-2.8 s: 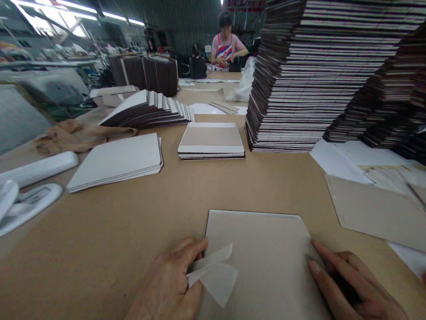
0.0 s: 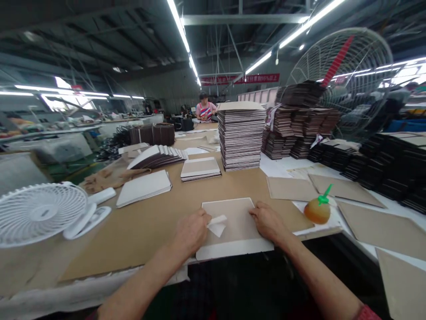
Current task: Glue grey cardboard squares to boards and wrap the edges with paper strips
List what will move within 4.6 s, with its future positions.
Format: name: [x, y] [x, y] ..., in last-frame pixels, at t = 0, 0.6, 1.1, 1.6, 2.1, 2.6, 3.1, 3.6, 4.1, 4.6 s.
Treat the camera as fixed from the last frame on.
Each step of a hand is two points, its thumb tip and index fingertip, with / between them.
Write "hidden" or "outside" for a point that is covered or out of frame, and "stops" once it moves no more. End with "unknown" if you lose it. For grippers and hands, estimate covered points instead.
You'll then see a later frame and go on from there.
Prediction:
bundle of white paper strips: [216, 225] [238, 228] [238, 229] [239, 229] [239, 230] [240, 230] [239, 231] [239, 230] stops
amber glue bottle with green nozzle: [317, 210] [317, 210] [317, 210] [317, 210] [317, 210] [309, 205] [267, 198] [227, 191] [216, 188] [209, 185]
left hand: [205, 225]/[212, 226] [231, 228]/[237, 220] [231, 229]/[237, 222] [230, 229]/[236, 220] stops
right hand: [254, 214]/[253, 219] [252, 220]/[254, 215] [325, 218]/[319, 208] [315, 227]/[310, 221] [328, 222]/[350, 218] [293, 202]/[314, 197] unknown

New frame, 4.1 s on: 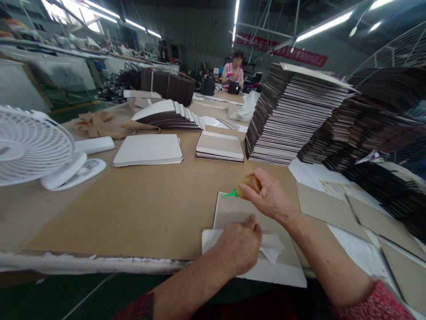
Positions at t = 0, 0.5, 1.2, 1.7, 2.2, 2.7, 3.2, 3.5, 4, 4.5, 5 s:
bundle of white paper strips: [268, 247] [269, 247] [269, 247] [269, 247] [269, 246] [269, 247] [268, 248] [269, 247] [267, 247] [268, 236] [243, 267]
amber glue bottle with green nozzle: [248, 186] [240, 179] [237, 180] [236, 181] [243, 181] [265, 183] [296, 190] [304, 192] [357, 214] [425, 259] [370, 258]
left hand: [254, 242]/[258, 233] [254, 243]/[258, 234] [255, 243]/[259, 232] [255, 243]/[258, 233] [255, 245]/[259, 233] [255, 244]/[259, 232] [253, 245]/[260, 230] [254, 246]/[261, 231] [251, 244]/[261, 231] [256, 235]/[265, 219] [277, 238]/[277, 238]
right hand: [243, 186]/[247, 179] [235, 178]/[240, 175] [233, 180]/[235, 175] [233, 180]/[237, 177] [243, 179]/[244, 176] [264, 181]/[266, 180] [295, 187]/[297, 188] [304, 190]/[304, 190] [382, 220]/[360, 205] outside [384, 265]/[408, 264]

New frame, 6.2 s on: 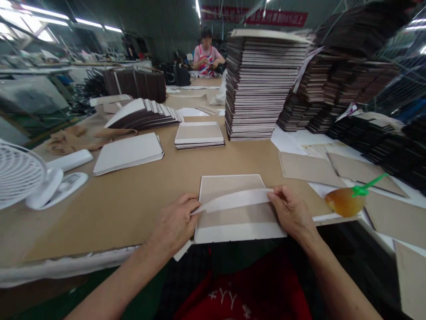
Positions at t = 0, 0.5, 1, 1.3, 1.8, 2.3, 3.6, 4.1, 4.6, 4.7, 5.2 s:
bundle of white paper strips: [186, 238] [205, 229] [167, 224] [207, 249] [187, 207] hidden [197, 184] [196, 185] [196, 186] [196, 186] [194, 189]
single white paper strip: [234, 199] [237, 205] [237, 214] [228, 245] [230, 211] [230, 192] [234, 190] [230, 193] stops
left hand: [199, 211]/[204, 213] [198, 230]/[206, 225] [188, 224]/[193, 219] [231, 274]/[232, 223] [200, 214]/[199, 213] unknown
right hand: [271, 195]/[273, 201] [269, 212]/[269, 213] [276, 232]/[272, 233] [252, 253]/[245, 258] [265, 203]/[268, 212] [255, 182]/[259, 185] [254, 185]/[260, 182] stops

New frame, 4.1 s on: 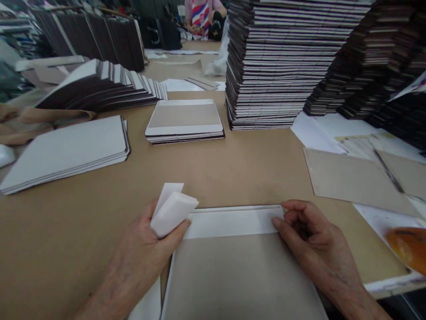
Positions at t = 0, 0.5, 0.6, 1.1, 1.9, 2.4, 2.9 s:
board faced with grey cardboard, brown on the back: [236, 271] [236, 271] [236, 271] [236, 271] [236, 271] [254, 254] [279, 231]
bundle of white paper strips: [172, 214] [172, 215] [171, 215] [171, 218] [153, 225] outside [29, 305]
right hand: [277, 217]/[282, 208] [277, 216]/[281, 208] [277, 216]/[280, 210] [277, 218]/[282, 213] [297, 222]/[292, 227] unknown

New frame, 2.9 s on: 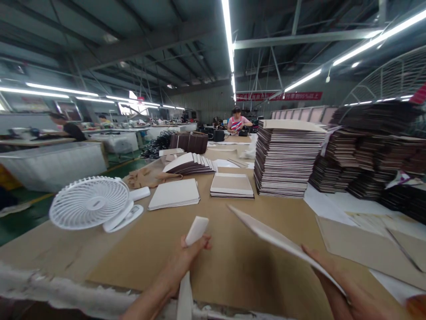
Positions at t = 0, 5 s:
board faced with grey cardboard, brown on the back: [286, 246] [237, 185]
left hand: [208, 234]/[208, 240] [189, 199]/[185, 196]

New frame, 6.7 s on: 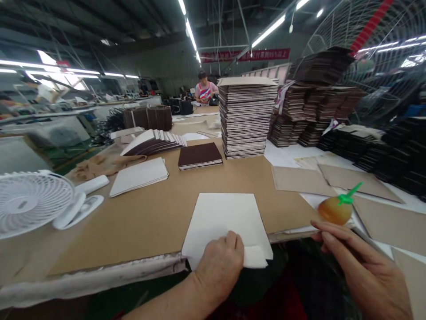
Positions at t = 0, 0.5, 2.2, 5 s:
bundle of white paper strips: [252, 257] [250, 247] [191, 217] [174, 231]
grey cardboard square: [301, 180] [301, 180] [296, 152] [228, 241]
left hand: [235, 254]/[240, 247] [237, 251]/[239, 244] [209, 217]/[198, 224] [185, 231]/[184, 227]
right hand: [325, 237]/[320, 224] [321, 244]/[307, 236] [309, 176]/[298, 165] [265, 229]/[261, 215]

